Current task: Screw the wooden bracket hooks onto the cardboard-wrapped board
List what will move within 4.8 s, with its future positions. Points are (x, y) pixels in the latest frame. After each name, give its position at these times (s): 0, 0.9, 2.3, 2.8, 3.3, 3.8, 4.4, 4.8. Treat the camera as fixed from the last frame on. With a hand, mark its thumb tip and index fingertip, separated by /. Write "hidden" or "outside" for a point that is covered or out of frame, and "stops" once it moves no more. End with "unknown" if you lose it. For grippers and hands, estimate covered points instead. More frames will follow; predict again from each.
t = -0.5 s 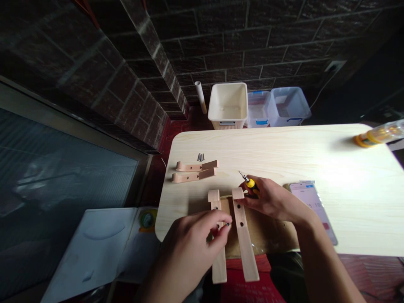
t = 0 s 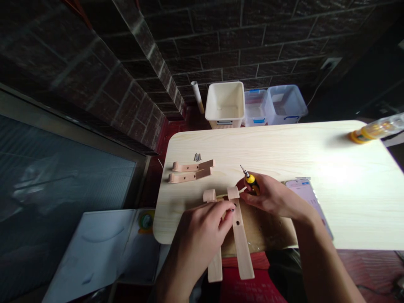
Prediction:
right hand: (245, 197)/(242, 191) (244, 198)/(242, 191) (240, 200)/(242, 192) stops

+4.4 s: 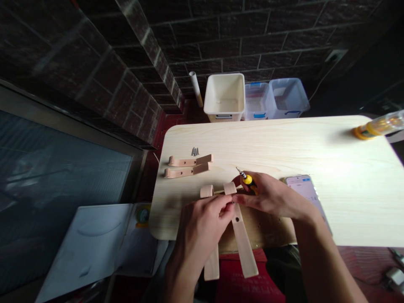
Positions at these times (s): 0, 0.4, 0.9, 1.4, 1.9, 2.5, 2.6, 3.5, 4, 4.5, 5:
left hand: (229, 205)/(233, 210) (229, 205)/(235, 206) (229, 205)/(230, 214) (230, 205)/(231, 213) (229, 205)/(226, 218) (229, 204)/(226, 216) (229, 204)/(226, 217) (230, 204)/(228, 216) (229, 204)/(229, 213) (231, 206)/(233, 204) (231, 206)/(233, 205)

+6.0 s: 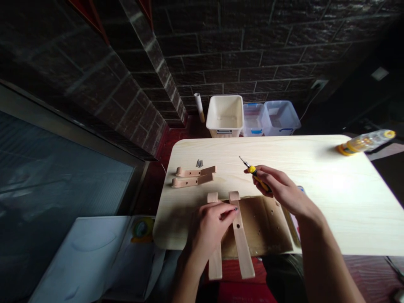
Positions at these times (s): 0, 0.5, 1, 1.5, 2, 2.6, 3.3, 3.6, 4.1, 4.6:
yellow and black screwdriver: (256, 173) (281, 178) (258, 212) (257, 213) (258, 210) (265, 198) (250, 215) (249, 214) (248, 215) (246, 231)
right hand: (256, 173)/(248, 175) (264, 181)/(268, 181) (243, 215)/(257, 219) (241, 217)/(250, 218) (242, 217)/(258, 220) (247, 201)/(253, 202) (237, 228)/(242, 217) (237, 228)/(242, 216) (237, 227)/(241, 217) (236, 241)/(237, 230)

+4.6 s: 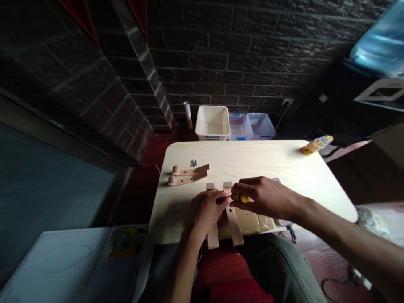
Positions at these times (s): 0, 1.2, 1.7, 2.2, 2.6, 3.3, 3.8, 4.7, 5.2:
right hand: (234, 204)/(234, 199) (241, 194)/(236, 198) (234, 187)/(236, 194) (229, 189)/(228, 191) (237, 190)/(237, 192) unknown

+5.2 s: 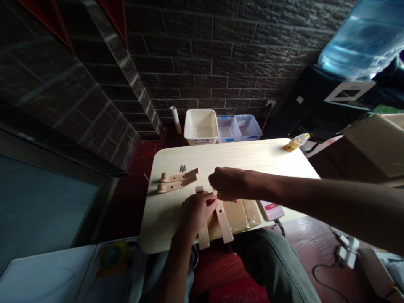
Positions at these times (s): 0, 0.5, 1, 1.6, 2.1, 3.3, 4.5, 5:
right hand: (226, 195)/(229, 199) (221, 189)/(217, 189) (221, 195)/(222, 190) (220, 195)/(222, 191) (225, 198)/(223, 195) (226, 199)/(225, 196) unknown

